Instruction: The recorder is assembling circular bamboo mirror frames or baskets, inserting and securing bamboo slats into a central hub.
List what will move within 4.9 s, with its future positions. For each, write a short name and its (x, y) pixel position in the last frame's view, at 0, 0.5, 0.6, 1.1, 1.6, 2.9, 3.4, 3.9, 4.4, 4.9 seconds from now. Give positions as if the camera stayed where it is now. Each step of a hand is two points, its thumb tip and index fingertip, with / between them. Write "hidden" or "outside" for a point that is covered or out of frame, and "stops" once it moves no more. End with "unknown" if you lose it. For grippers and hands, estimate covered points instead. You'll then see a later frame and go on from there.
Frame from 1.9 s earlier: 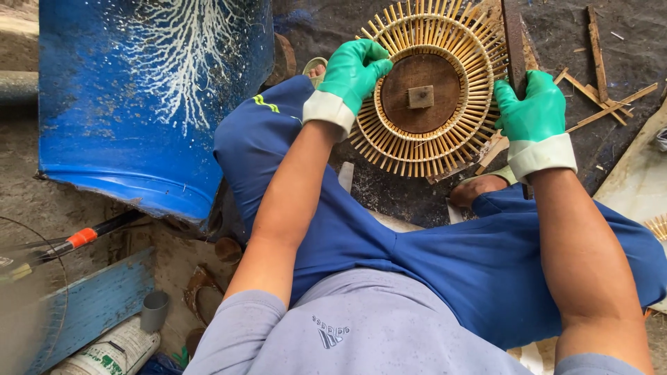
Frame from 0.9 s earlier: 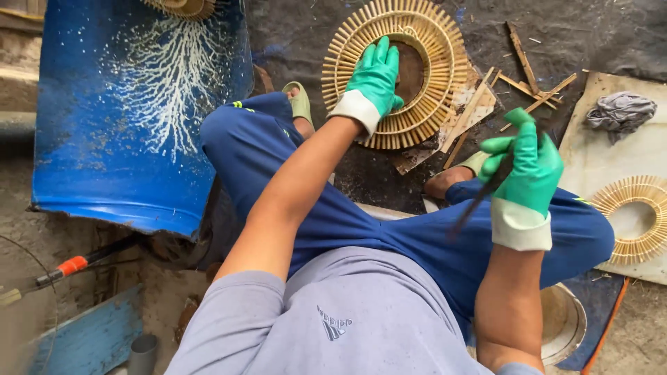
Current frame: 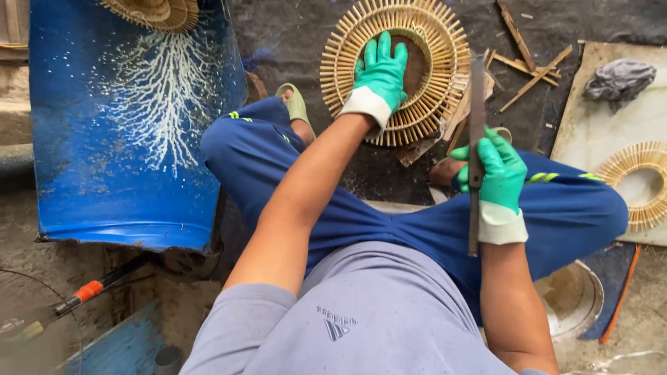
long flat metal blade: (476, 154) (486, 178) (488, 168) (483, 176) (481, 172) (476, 171) (479, 174) (461, 156) (484, 169) (471, 179)
left hand: (402, 98)/(401, 41) (403, 107)/(417, 53) (409, 110)/(418, 58) (408, 108)/(419, 56) (407, 111)/(419, 63) (419, 102)/(404, 50) (405, 97)/(406, 54) (404, 113)/(414, 60) (398, 114)/(413, 63) (398, 108)/(415, 70)
right hand: (479, 145)/(470, 132) (491, 157)/(479, 159) (497, 155)/(487, 151) (485, 157)/(473, 152) (490, 161)/(484, 153) (478, 156)/(466, 150) (483, 163)/(474, 155) (470, 136)/(460, 130) (492, 152)/(479, 151) (475, 156)/(464, 161)

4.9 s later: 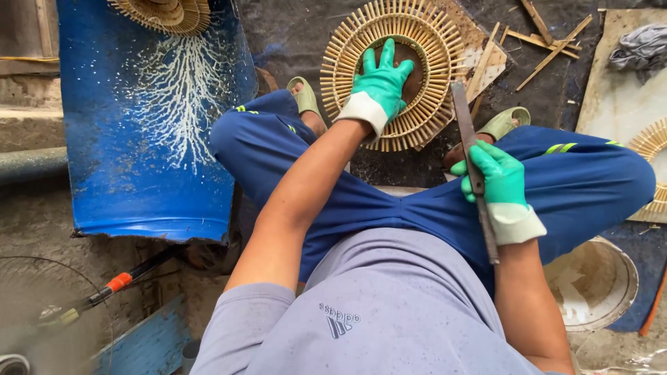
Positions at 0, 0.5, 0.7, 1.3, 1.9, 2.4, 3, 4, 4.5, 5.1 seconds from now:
round bamboo spoke frame: (393, 75) (392, 70) (390, 73) (387, 70) (386, 72) (386, 69) (390, 63) (405, 62) (403, 66) (397, 73)
brown wooden hub disc: (390, 74) (388, 71) (387, 74) (386, 66) (383, 73) (384, 67) (386, 62) (402, 59) (401, 65) (394, 76)
long flat metal blade: (474, 171) (469, 150) (456, 153) (472, 169) (452, 145) (466, 159) (544, 151) (503, 174) (502, 178) (474, 182)
left hand: (398, 102)/(414, 62) (404, 104)/(400, 49) (403, 101)/(393, 45) (396, 104)/(392, 47) (400, 101)/(389, 44) (393, 98)/(391, 40) (386, 96)/(411, 53) (403, 100)/(420, 46) (410, 100)/(406, 42) (394, 102)/(405, 49)
right hand: (477, 147)/(466, 153) (475, 133)/(472, 121) (456, 133)/(448, 123) (474, 148)/(465, 140) (451, 127)/(444, 120) (468, 148)/(460, 143) (529, 144)/(549, 105) (457, 141)/(455, 129) (518, 135)/(501, 131) (475, 150)/(455, 145)

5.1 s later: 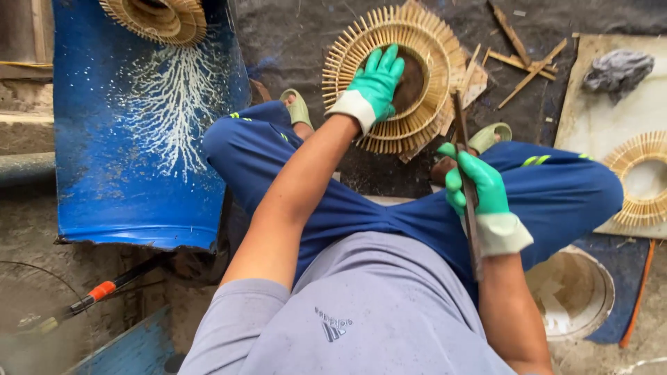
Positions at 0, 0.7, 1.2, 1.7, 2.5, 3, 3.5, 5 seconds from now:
round bamboo spoke frame: (394, 79) (388, 79) (381, 81) (378, 77) (390, 71) (392, 74) (393, 74) (402, 88)
brown wooden hub disc: (391, 81) (384, 79) (380, 82) (378, 77) (391, 69) (395, 74) (394, 73) (401, 95)
long flat metal blade: (467, 184) (508, 173) (497, 170) (493, 168) (493, 176) (495, 176) (491, 173) (494, 87)
left hand: (390, 107)/(402, 56) (386, 116)/(396, 60) (373, 107)/(395, 68) (383, 108)/(389, 57) (385, 94)/(401, 43) (382, 102)/(414, 70) (395, 107)/(406, 59) (357, 101)/(351, 78)
right hand: (469, 154)/(449, 149) (457, 135)/(450, 125) (445, 133)/(443, 124) (440, 134)/(440, 124) (444, 136)/(443, 127) (448, 134)/(445, 125) (443, 138)/(443, 129) (479, 88)/(496, 67)

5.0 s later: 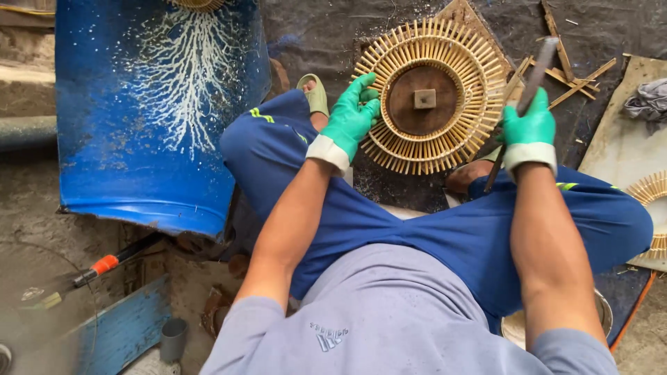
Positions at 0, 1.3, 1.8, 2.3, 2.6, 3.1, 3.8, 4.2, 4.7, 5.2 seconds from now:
round bamboo spoke frame: (427, 97) (421, 90) (441, 98) (489, 82) (443, 89) (402, 75) (410, 80) (409, 87) (430, 78) (406, 93)
brown wooden hub disc: (422, 100) (421, 101) (405, 84) (405, 84) (405, 84) (405, 84) (395, 88) (386, 90) (415, 85) (394, 101)
left hand: (378, 105)/(374, 79) (400, 99)/(391, 60) (480, 160)/(477, 91) (382, 49)/(403, 13) (341, 70)/(336, 49) (342, 77)/(339, 65) (404, 130)/(428, 57) (396, 103)/(391, 67) (369, 58)/(380, 36) (308, 67)/(338, 74)
right hand: (508, 105)/(529, 86) (461, 55)/(478, 66) (554, 41)/(563, 49) (554, 56)/(572, 39) (508, 71)/(499, 75) (456, 64)/(470, 68) (466, 70)/(484, 68) (501, 55)/(515, 53) (498, 65)/(471, 56) (469, 79)/(463, 83)

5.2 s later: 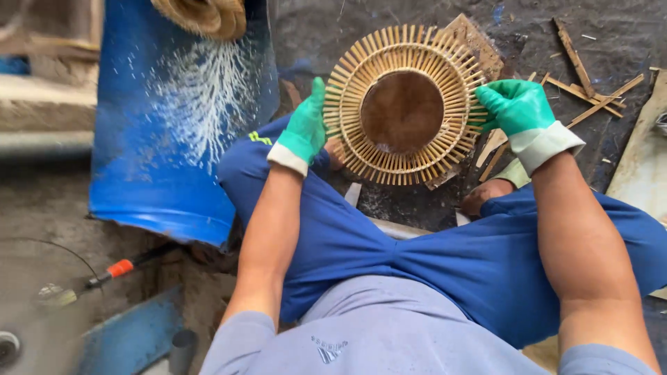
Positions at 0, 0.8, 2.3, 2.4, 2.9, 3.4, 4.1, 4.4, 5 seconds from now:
round bamboo spoke frame: (403, 106) (413, 98) (419, 90) (420, 101) (420, 101) (431, 89) (431, 90) (437, 91) (438, 90)
brown wooden hub disc: (402, 112) (415, 101) (416, 90) (417, 101) (417, 101) (430, 89) (431, 86) stops
long flat metal blade: hidden hidden (566, 104) (554, 102) (581, 111) (578, 107) (560, 102) (568, 105) (583, 102)
thin bamboo stick: (502, 123) (502, 123) (558, 101) (543, 105) (467, 140) (523, 119) (522, 125) (529, 119) (538, 114)
left hand: (316, 81)/(348, 87) (353, 84)/(363, 84) (439, 123)/(417, 64) (449, 111)/(429, 61) (454, 89)/(458, 85) (451, 121)/(428, 58) (430, 130)/(440, 67) (442, 128)/(447, 67) (442, 131)/(449, 70)
right hand: (481, 90)/(476, 93) (500, 76)/(500, 71) (546, 117)/(541, 123) (542, 120)/(533, 128) (540, 166)/(556, 158) (530, 120)/(540, 127) (527, 124)/(540, 129) (535, 120)/(546, 124) (545, 115)/(559, 119)

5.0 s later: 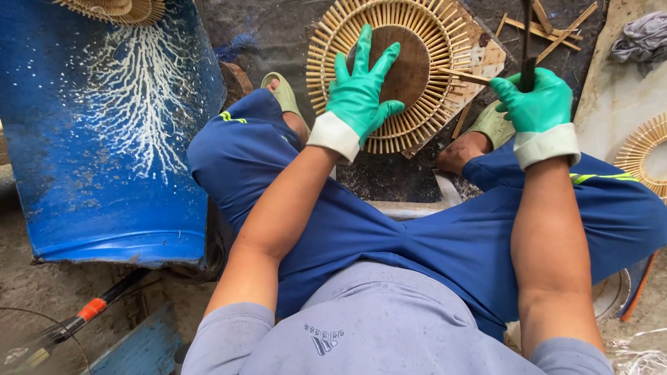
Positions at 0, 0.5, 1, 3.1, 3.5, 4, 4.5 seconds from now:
round bamboo spoke frame: (390, 71) (390, 70) (390, 70) (378, 50) stops
brown wooden hub disc: (388, 68) (389, 69) (389, 68) (376, 50) stops
long flat metal blade: (527, 65) (530, 75) (550, 154) hidden outside outside outside
thin bamboo stick: (488, 81) (490, 82) (469, 119) hidden outside outside outside
round bamboo spoke frame: (109, 5) (109, 5) (109, 5) outside outside outside outside
left hand: (399, 111)/(397, 46) (391, 113)/(403, 52) (400, 109)/(410, 53) (115, 187)/(100, 188) (91, 23)/(93, 9) outside outside
right hand: (494, 82)/(507, 84) (501, 81)/(510, 84) (478, 119)/(478, 105) outside outside outside outside

